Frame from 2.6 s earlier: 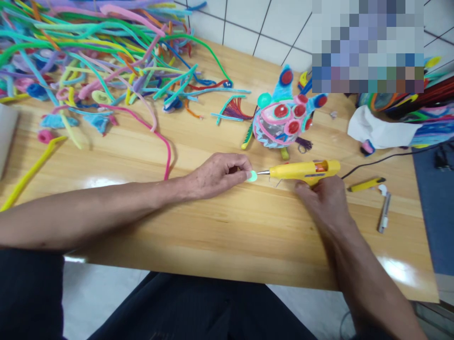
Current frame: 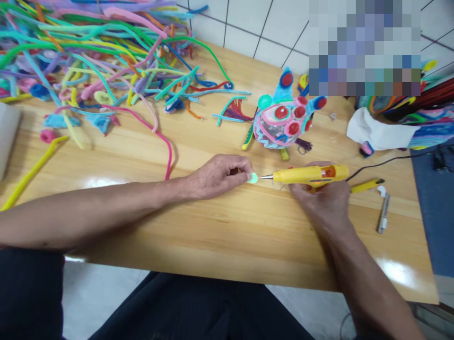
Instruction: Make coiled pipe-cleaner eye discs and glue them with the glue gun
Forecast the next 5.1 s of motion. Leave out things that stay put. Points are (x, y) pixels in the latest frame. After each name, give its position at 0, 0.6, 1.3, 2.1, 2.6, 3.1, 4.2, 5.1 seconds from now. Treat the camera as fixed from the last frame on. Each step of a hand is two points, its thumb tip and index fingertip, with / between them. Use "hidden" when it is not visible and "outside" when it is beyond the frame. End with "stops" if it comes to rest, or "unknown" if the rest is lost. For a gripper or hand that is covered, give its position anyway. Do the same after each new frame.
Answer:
yellow hot glue gun: (315, 175) (311, 172) (308, 172) (308, 173) (308, 173) (310, 173) (321, 169) (356, 155)
right hand: (290, 181)/(298, 172) (298, 182)/(303, 187) (299, 183)/(304, 191) (300, 183)/(306, 193) (298, 182)/(306, 193) (299, 182)/(308, 193) (296, 176)/(300, 181) unknown

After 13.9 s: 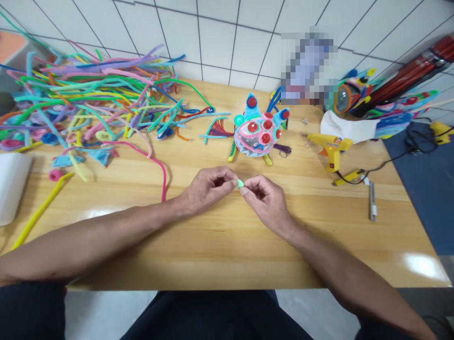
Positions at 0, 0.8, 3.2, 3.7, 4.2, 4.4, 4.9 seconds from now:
light green coiled pipe-cleaner disc: (240, 184) (240, 186) (350, 263) (333, 272) (281, 242) (251, 186) (241, 180)
left hand: (238, 183)/(236, 188) (240, 186)/(237, 191) (365, 258)/(330, 241) (344, 270)/(324, 257) (282, 237)/(276, 239) (254, 186)/(249, 189) (239, 176)/(239, 182)

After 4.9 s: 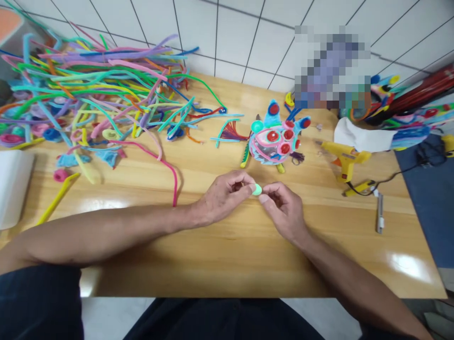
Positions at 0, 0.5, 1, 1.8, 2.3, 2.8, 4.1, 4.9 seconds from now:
left hand: (257, 188)/(254, 193) (259, 195)/(258, 199) (260, 196)/(259, 199) (259, 196)/(258, 200) (259, 199)/(258, 201) (260, 196)/(257, 199) (259, 198)/(259, 201) (257, 195)/(260, 199)

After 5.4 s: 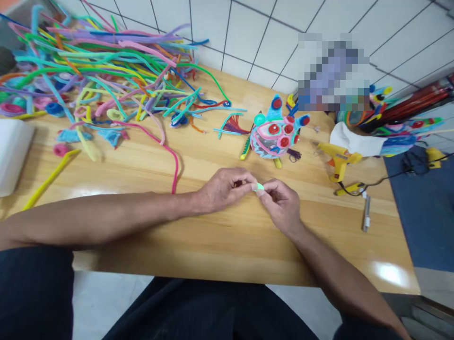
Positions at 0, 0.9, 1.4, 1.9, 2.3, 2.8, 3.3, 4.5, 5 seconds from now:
right hand: (258, 190)/(260, 196) (256, 191)/(258, 196) (255, 190)/(258, 196) (256, 190)/(259, 196) (256, 191)/(259, 196) (254, 191)/(258, 195) (255, 191)/(258, 195) (257, 192)/(258, 185) (257, 193)/(256, 189)

